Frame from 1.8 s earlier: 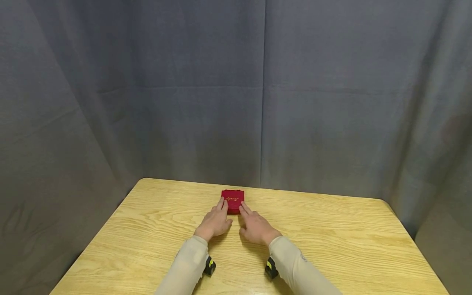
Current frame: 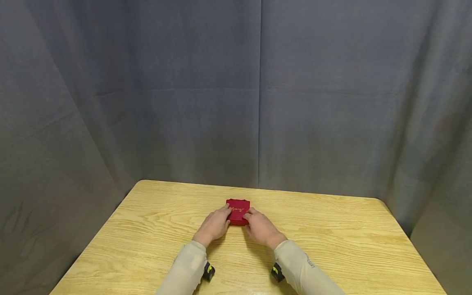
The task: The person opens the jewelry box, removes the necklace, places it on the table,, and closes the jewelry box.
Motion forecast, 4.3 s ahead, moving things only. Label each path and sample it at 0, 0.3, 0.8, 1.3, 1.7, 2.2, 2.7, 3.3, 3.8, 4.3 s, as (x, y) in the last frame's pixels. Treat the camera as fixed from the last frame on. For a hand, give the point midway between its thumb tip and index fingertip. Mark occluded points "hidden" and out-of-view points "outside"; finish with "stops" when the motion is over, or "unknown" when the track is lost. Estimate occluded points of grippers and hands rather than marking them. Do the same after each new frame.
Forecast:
red jewelry box lid with gold lettering: (237, 211) (240, 213) (243, 216) (248, 219) (251, 222) (255, 225) (259, 229) (266, 233) (270, 237) (273, 239)
red jewelry box base with black lining: (237, 220) (239, 222) (243, 226) (247, 230) (250, 233) (254, 236) (259, 239) (265, 244) (269, 249) (273, 250)
left hand: (232, 210) (234, 213) (238, 216) (241, 220) (244, 222) (248, 224) (251, 227) (257, 231) (262, 236) (266, 235)
right hand: (245, 218) (247, 219) (250, 222) (254, 226) (257, 228) (262, 231) (267, 235) (273, 239) (278, 244) (279, 243)

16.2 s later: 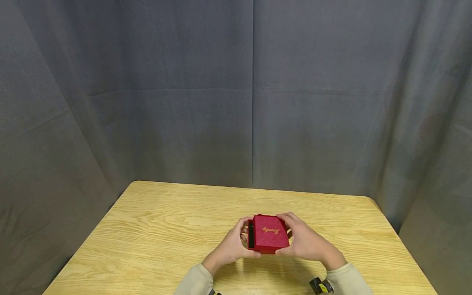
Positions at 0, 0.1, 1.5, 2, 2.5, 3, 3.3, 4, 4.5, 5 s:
red jewelry box lid with gold lettering: (271, 232) (271, 232) (279, 234) (280, 234) (283, 234) (286, 235) (289, 235) (293, 235) (299, 235) (305, 236)
right hand: (273, 228) (273, 229) (281, 232) (281, 232) (284, 232) (287, 232) (290, 232) (293, 232) (299, 232) (305, 232)

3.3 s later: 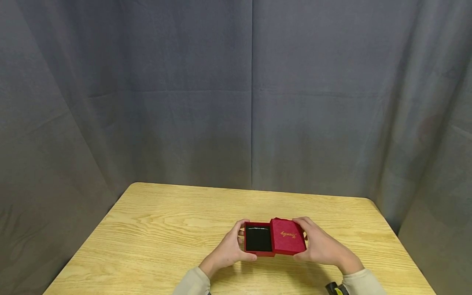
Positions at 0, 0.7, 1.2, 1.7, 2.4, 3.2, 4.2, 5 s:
red jewelry box lid with gold lettering: (288, 236) (292, 236) (298, 236) (304, 237) (312, 242) (317, 246) (320, 249) (322, 251)
red jewelry box base with black lining: (259, 239) (259, 239) (258, 240) (257, 241) (256, 243) (253, 245) stops
left hand: (253, 231) (252, 231) (252, 232) (252, 232) (251, 235) (248, 237) stops
right hand: (289, 233) (292, 233) (298, 233) (304, 234) (311, 238) (317, 243) (320, 246) (322, 248)

